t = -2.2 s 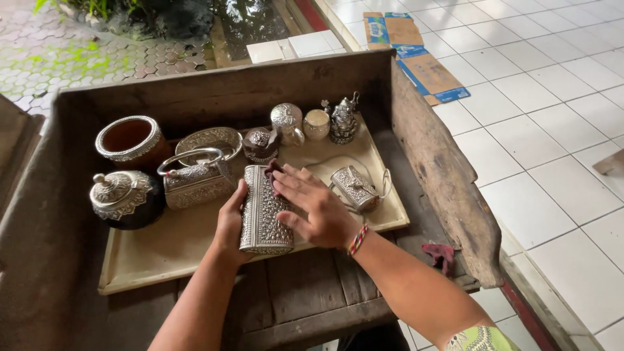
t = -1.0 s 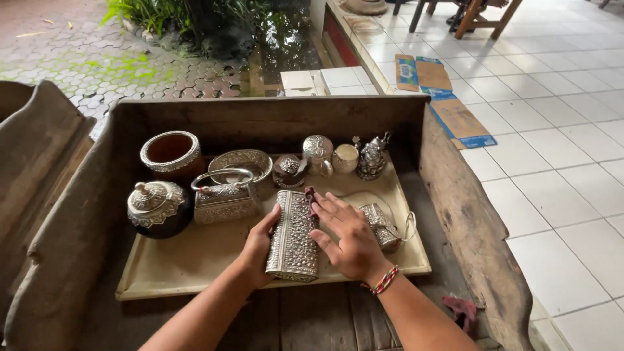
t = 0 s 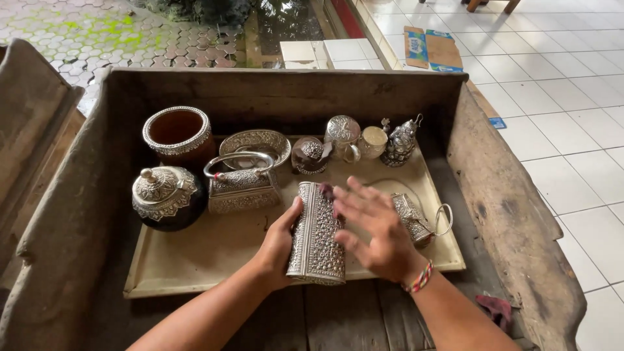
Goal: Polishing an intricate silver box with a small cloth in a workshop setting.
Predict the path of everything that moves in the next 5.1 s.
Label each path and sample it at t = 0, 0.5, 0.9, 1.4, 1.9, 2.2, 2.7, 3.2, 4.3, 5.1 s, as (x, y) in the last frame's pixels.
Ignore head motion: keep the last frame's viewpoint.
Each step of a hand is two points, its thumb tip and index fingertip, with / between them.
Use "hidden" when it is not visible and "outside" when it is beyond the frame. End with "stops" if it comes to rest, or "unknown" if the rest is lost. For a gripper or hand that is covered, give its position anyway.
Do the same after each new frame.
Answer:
small maroon cloth: (329, 193) (338, 205) (327, 207) (324, 200) (317, 212) (342, 208) (338, 204) (321, 239) (341, 212) (332, 244)
right hand: (336, 234)/(332, 206) (347, 216)/(337, 215) (340, 234)/(332, 225) (334, 240)/(329, 215) (329, 252)/(321, 230) (345, 228)/(335, 223) (352, 217)/(343, 218) (333, 256)/(326, 260) (346, 219)/(342, 213) (333, 258)/(332, 259)

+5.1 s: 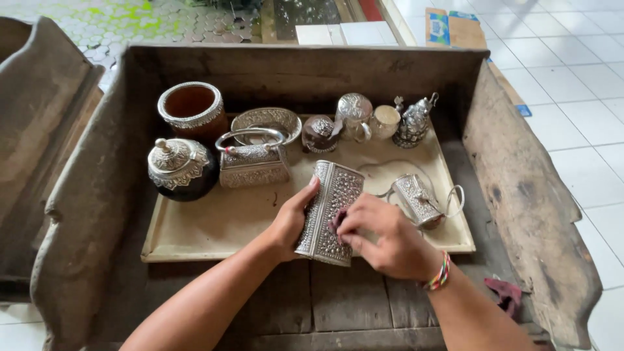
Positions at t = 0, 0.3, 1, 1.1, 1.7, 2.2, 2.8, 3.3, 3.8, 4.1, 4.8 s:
small maroon cloth: (339, 220) (340, 220) (336, 221) (344, 202) (336, 213) (353, 195) (345, 202) (346, 198) (338, 207) (333, 207) (338, 210)
right hand: (340, 235)/(340, 235) (338, 235)/(341, 235) (334, 237)/(338, 238) (346, 213)/(345, 215) (334, 226)/(336, 229) (356, 194)/(359, 196) (348, 208)/(346, 212) (351, 203)/(349, 207) (345, 212)/(342, 217) (338, 217)/(337, 221) (333, 220)/(341, 224)

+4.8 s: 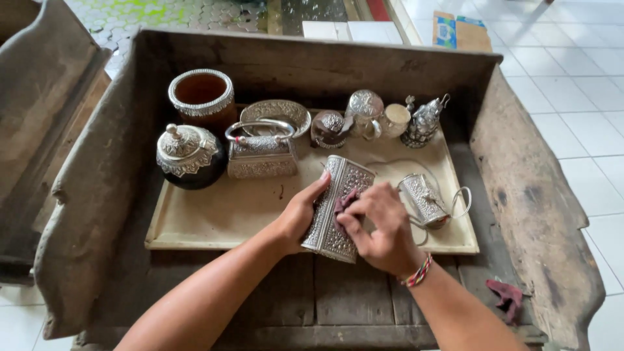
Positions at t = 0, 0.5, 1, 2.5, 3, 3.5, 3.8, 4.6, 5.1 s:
small maroon cloth: (345, 205) (359, 186) (344, 211) (364, 181) (349, 210) (380, 189) (382, 188) (414, 197) (434, 191)
left hand: (325, 167)/(349, 199) (330, 170)/(351, 195) (326, 172)/(350, 199) (342, 166)/(344, 182) (327, 169)/(350, 193) (329, 171)/(349, 194) (329, 173)/(348, 193) (331, 171)/(351, 197) (331, 171)/(349, 200)
right hand: (339, 215)/(347, 218) (360, 184)/(365, 193) (338, 217)/(350, 226) (366, 178)/(372, 191) (341, 216)/(355, 227) (386, 187)/(382, 180) (380, 188)/(391, 176) (397, 180)/(406, 191) (408, 181)/(418, 185)

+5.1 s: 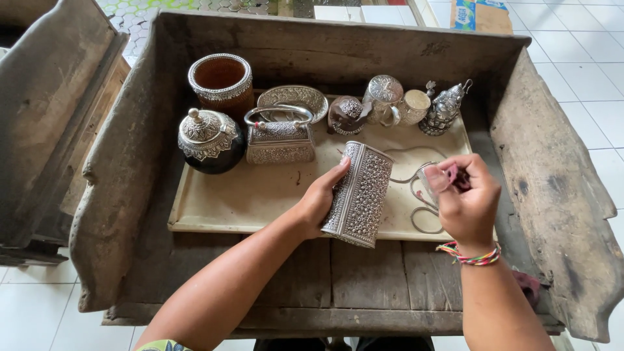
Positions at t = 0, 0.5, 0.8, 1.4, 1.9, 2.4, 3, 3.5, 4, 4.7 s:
small maroon cloth: (455, 177) (393, 166) (369, 200) (365, 177) (355, 180) (347, 197) (344, 218) (362, 182) (364, 179) (361, 196)
left hand: (351, 156)/(367, 186) (359, 159)/(367, 177) (344, 158)/(370, 181) (354, 150)/(371, 184) (357, 152)/(370, 189) (355, 151)/(369, 188) (356, 153)/(366, 188) (358, 166)/(373, 185) (357, 167)/(372, 183) (358, 165)/(370, 164)
right hand: (428, 167)/(439, 171) (380, 158)/(384, 161) (364, 197)/(359, 181) (369, 172)/(366, 167) (361, 180)/(360, 186) (354, 192)/(353, 198) (346, 217)/(346, 220) (370, 182)/(369, 183) (377, 178)/(368, 179) (359, 197)/(360, 193)

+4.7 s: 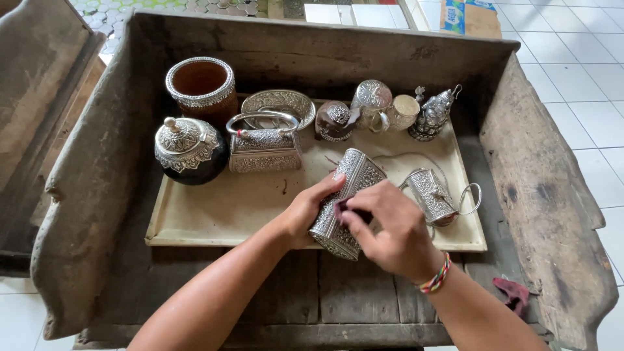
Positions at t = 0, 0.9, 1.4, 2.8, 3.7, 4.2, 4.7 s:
small maroon cloth: (344, 212) (339, 217) (337, 221) (328, 227) (344, 191) (337, 209) (347, 188)
left hand: (342, 177)/(356, 174) (338, 176)/(354, 175) (340, 178)/(355, 176) (341, 179)/(352, 202) (345, 172)/(351, 197) stops
right hand: (342, 213)/(344, 208) (344, 216)/(339, 216) (342, 219)/(339, 214) (329, 225)/(332, 232) (348, 190)/(348, 202) (341, 203)/(340, 214) (355, 191)/(357, 191)

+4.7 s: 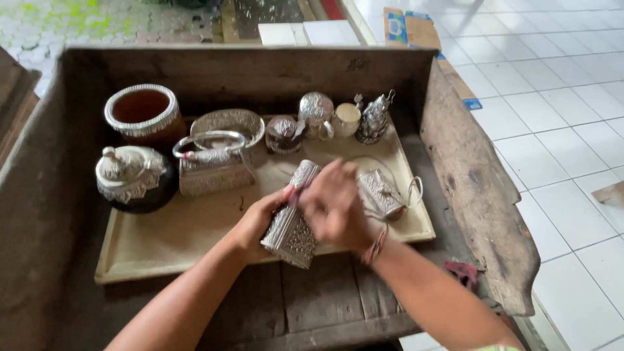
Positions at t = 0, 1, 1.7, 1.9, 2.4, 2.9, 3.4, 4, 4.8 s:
small maroon cloth: (297, 194) (306, 200) (297, 214) (311, 176) (300, 209) (314, 179) (306, 193) (327, 180) (346, 177)
left hand: (296, 188)/(308, 201) (301, 184)/(311, 206) (295, 189)/(307, 206) (296, 183)/(309, 201) (296, 187)/(309, 205) (299, 187)/(312, 202) (299, 184)/(313, 193) (295, 184)/(310, 182) (293, 184)/(309, 186)
right hand: (305, 196)/(308, 195) (304, 224)/(302, 228) (303, 210)/(303, 224) (317, 177)/(317, 184) (303, 212)/(309, 219) (319, 179)/(322, 189) (306, 204)/(309, 218) (324, 184)/(335, 187) (351, 162)/(350, 169)

